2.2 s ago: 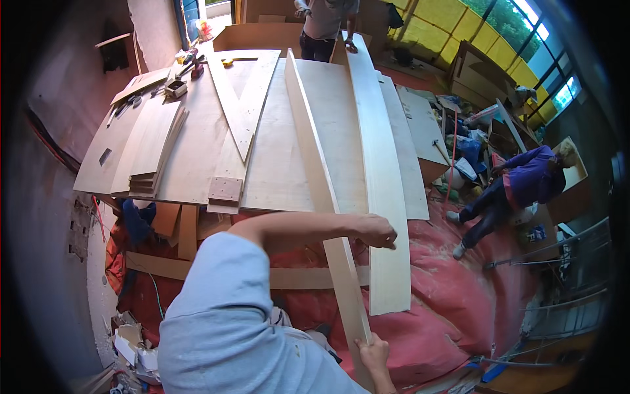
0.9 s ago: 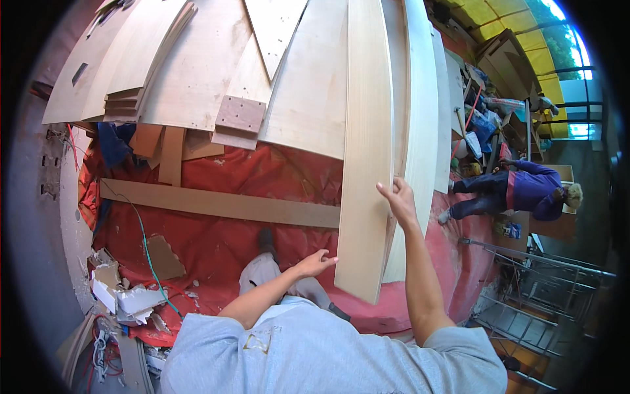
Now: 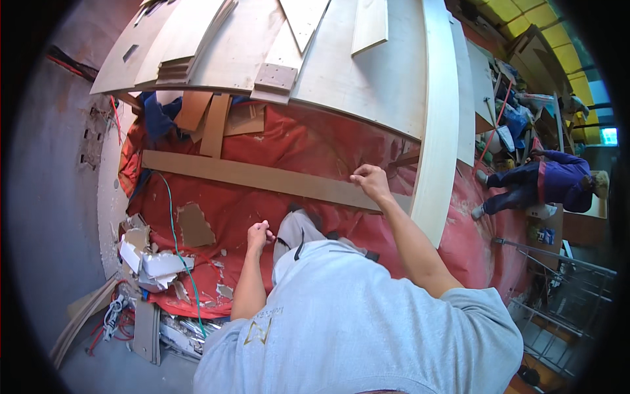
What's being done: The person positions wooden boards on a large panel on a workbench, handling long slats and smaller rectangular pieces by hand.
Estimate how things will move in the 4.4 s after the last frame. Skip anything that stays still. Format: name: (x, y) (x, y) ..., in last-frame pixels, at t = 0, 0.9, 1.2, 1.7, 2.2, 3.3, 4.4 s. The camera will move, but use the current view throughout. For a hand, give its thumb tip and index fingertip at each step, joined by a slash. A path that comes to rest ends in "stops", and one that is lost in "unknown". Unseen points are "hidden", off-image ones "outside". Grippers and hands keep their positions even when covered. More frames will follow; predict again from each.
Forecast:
left hand: (266, 222)/(269, 227) (249, 207)/(252, 207) (269, 227)/(271, 227) (272, 197)/(274, 199) (281, 216)/(285, 218) (269, 208)/(271, 210) (280, 180)/(284, 183)
right hand: (354, 178)/(356, 177) (359, 132)/(360, 133) (359, 93)/(361, 95) (359, 86)/(367, 90) (358, 86)/(366, 89) (357, 84)/(363, 87) (361, 85)/(370, 88)

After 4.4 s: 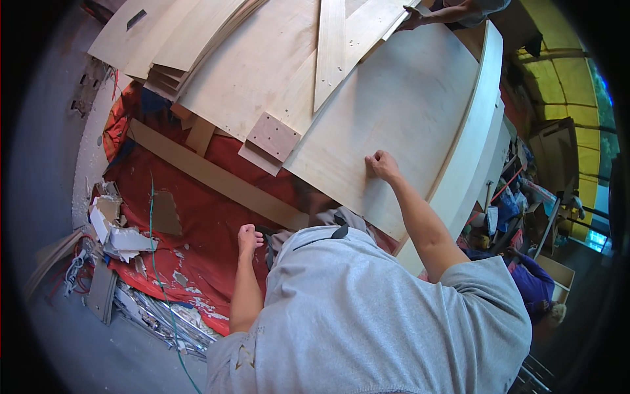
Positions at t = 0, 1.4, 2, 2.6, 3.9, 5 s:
long pale wooden board: (402, 18) (402, 18) (400, 27) (374, 41) (362, 58) (349, 55)
left hand: (252, 225)/(255, 226) (347, 114)/(354, 126) (362, 70)/(364, 72) (337, 98)/(338, 99) (311, 131)/(318, 130) (299, 176)/(301, 148)
right hand: (367, 157)/(375, 161) (396, 15)/(406, 30) (403, 29)/(404, 30) (388, 40)/(389, 46) (375, 43)/(374, 46) (345, 98)/(353, 83)

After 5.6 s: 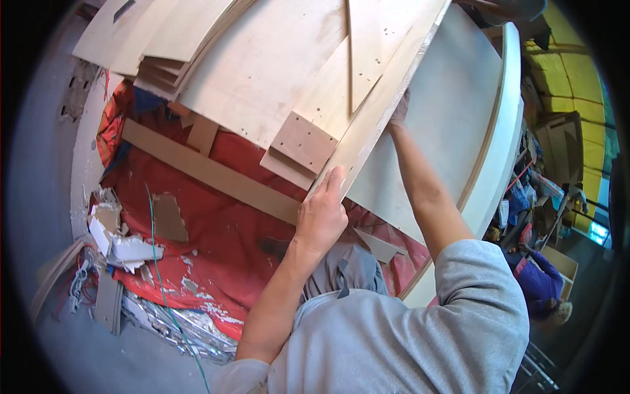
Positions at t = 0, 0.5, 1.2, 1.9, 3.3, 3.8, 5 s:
long pale wooden board: (399, 79) (383, 99) (377, 108) (352, 138) (375, 116) (362, 136) (362, 128)
left hand: (334, 202)/(335, 165) (318, 234)/(319, 199) (279, 291)/(279, 261) (261, 316)/(259, 290) (353, 162)/(356, 135) (331, 201)/(335, 172) (334, 187)/(338, 145)

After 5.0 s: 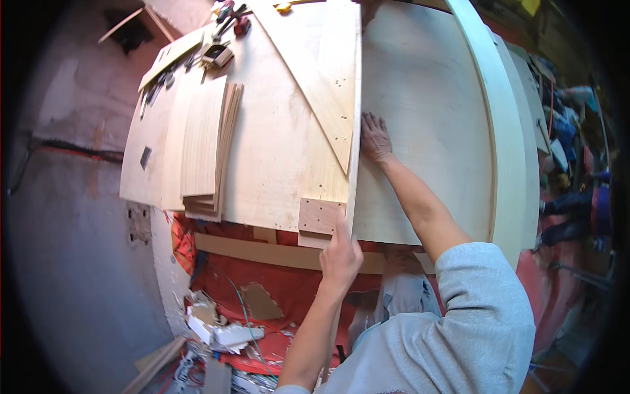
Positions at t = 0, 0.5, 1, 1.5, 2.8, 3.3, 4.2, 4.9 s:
long pale wooden board: (351, 187) (350, 195) (350, 194) (351, 195) (367, 199) (368, 237) (361, 292) (355, 320)
left hand: (352, 244)/(338, 212) (348, 242)/(338, 206) (346, 279)/(334, 248) (344, 316)/(333, 292) (340, 299)/(351, 301) (338, 325)/(349, 327) (335, 359)/(345, 360) (332, 376)/(341, 376)
right hand: (361, 132)/(362, 114) (360, 131)/(360, 115) (360, 130)/(360, 114) (361, 131)/(360, 115) (364, 67)/(376, 43) (371, 93)/(382, 65) (371, 156)/(386, 122) (365, 210)/(382, 175)

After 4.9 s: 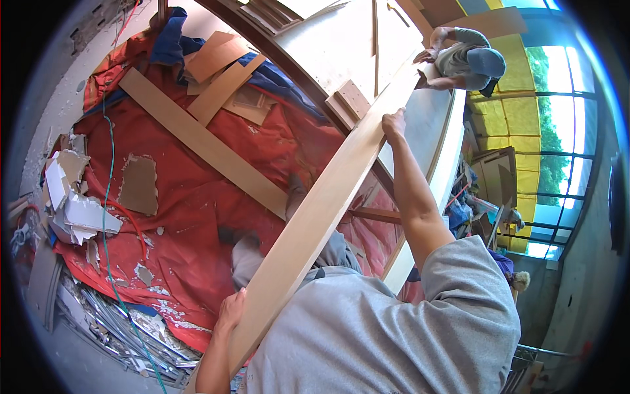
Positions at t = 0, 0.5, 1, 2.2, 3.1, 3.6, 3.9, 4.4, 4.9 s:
long pale wooden board: (330, 199) (321, 209) (317, 210) (331, 220) (393, 209) (402, 253) (418, 250) (353, 111) (196, 52)
thin wooden strip: hidden hidden hidden (315, 172) (335, 122) (352, 193) (200, 164) stops
left hand: (242, 289)/(245, 296) (228, 307)/(233, 314) (213, 320)/(218, 328) (218, 303)/(213, 313) (266, 242)/(256, 238) (305, 266)/(284, 270) (312, 278)/(288, 276) (281, 220)/(270, 220) (107, 226)/(118, 225)
right hand: (388, 118)/(408, 110) (380, 134)/(399, 123) (365, 150)/(391, 142) (384, 180)/(385, 183) (402, 254)/(390, 248) (423, 269)/(419, 254) (449, 269)/(444, 251) (284, 294)/(274, 274) (202, 76)/(202, 74)

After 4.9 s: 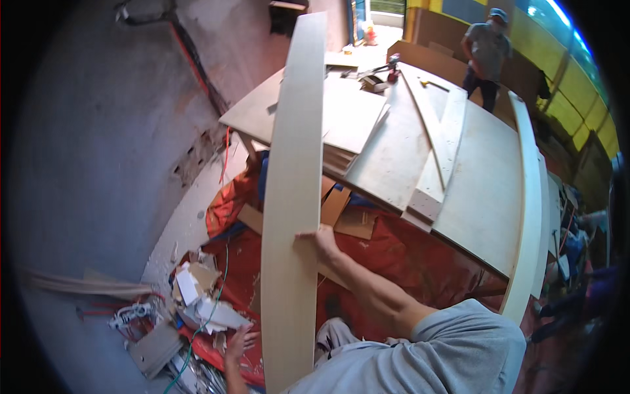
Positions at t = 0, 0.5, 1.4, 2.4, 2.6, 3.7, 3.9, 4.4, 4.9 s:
long pale wooden board: (292, 217) (288, 229) (262, 254) (281, 281) (279, 300) (335, 269) stops
left hand: (244, 324)/(252, 325) (270, 320)/(272, 333) (284, 339)/(290, 346) (290, 344)/(291, 348) (277, 333)/(277, 338) (506, 285)/(516, 308) (524, 313)/(520, 323) (375, 323)/(379, 322) (320, 320)/(323, 318)
right hand: (301, 236)/(301, 233) (297, 226)/(299, 225) (262, 258)/(264, 258) (319, 303)/(323, 305) (366, 304)/(369, 305) (510, 292)/(520, 291) (530, 272)/(548, 272) (492, 293)/(509, 281) (498, 308)/(513, 297)

